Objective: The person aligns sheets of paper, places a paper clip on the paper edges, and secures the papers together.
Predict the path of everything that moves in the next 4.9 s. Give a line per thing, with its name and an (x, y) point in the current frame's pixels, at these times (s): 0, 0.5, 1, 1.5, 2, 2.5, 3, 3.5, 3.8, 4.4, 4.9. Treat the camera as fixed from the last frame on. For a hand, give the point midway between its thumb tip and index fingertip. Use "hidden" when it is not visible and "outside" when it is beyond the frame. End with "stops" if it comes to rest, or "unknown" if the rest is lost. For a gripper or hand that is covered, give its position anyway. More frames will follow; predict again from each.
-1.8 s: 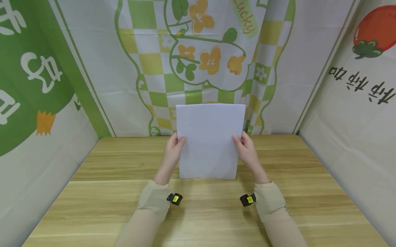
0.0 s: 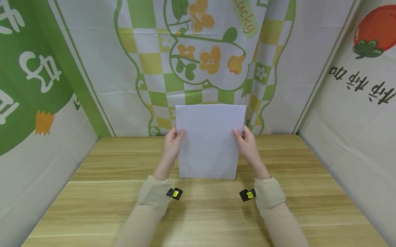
left hand: (179, 127) (179, 123) (178, 117) (178, 117) (179, 114) (175, 112) (176, 111) (176, 111) (180, 106) (178, 109) (181, 104)
right hand: (228, 128) (228, 123) (230, 116) (230, 115) (231, 112) (229, 110) (233, 111) (237, 112) (236, 110) (235, 110) (232, 105)

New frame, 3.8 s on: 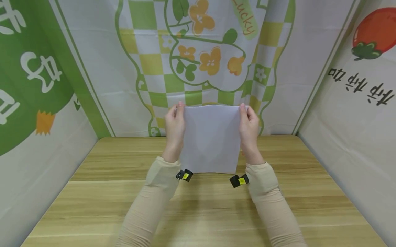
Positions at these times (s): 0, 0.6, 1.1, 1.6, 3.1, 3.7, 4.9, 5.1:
left hand: (180, 107) (179, 109) (181, 105) (180, 107) (180, 107) (181, 105) (182, 126) (183, 130)
right hand: (236, 111) (235, 111) (232, 106) (232, 108) (233, 108) (234, 107) (232, 128) (231, 130)

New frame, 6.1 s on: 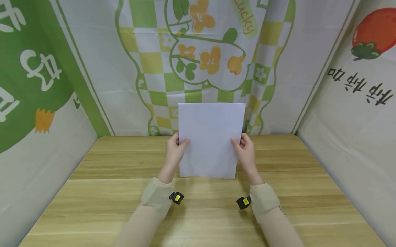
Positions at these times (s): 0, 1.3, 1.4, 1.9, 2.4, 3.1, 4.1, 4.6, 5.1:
stack of white paper sheets: (210, 141) (210, 148) (210, 148) (209, 149) (210, 150) (210, 150) (209, 156) (208, 161) (207, 163)
left hand: (183, 136) (182, 136) (181, 135) (181, 133) (180, 132) (180, 125) (179, 127) (179, 130) (178, 132)

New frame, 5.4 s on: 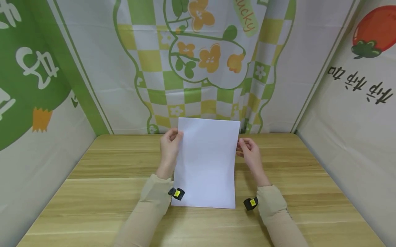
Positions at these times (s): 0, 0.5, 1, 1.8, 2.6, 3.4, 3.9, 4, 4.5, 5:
right hand: (233, 139) (235, 140) (235, 142) (236, 145) (237, 148) stops

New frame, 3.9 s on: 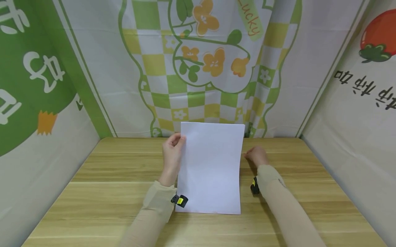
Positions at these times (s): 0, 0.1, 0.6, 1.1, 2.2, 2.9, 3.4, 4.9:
right hand: (240, 154) (240, 154) (240, 155) (239, 155) (242, 156) (245, 157) (246, 157) (246, 147)

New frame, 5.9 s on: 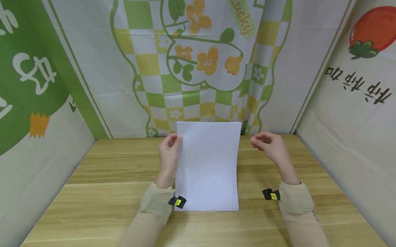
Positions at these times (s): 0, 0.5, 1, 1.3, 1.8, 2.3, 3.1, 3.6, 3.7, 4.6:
stack of white paper sheets: (207, 166) (208, 166) (209, 167) (209, 167) (209, 169) (211, 170) (211, 170) stops
small pink paper clip: (252, 145) (251, 143) (244, 135) (238, 132) (233, 129) (227, 127) (219, 125) (215, 124) (213, 124) (205, 123)
right hand: (245, 139) (244, 135) (238, 129) (232, 125) (227, 124) (221, 122) (213, 119) (208, 116) (207, 116) (200, 117)

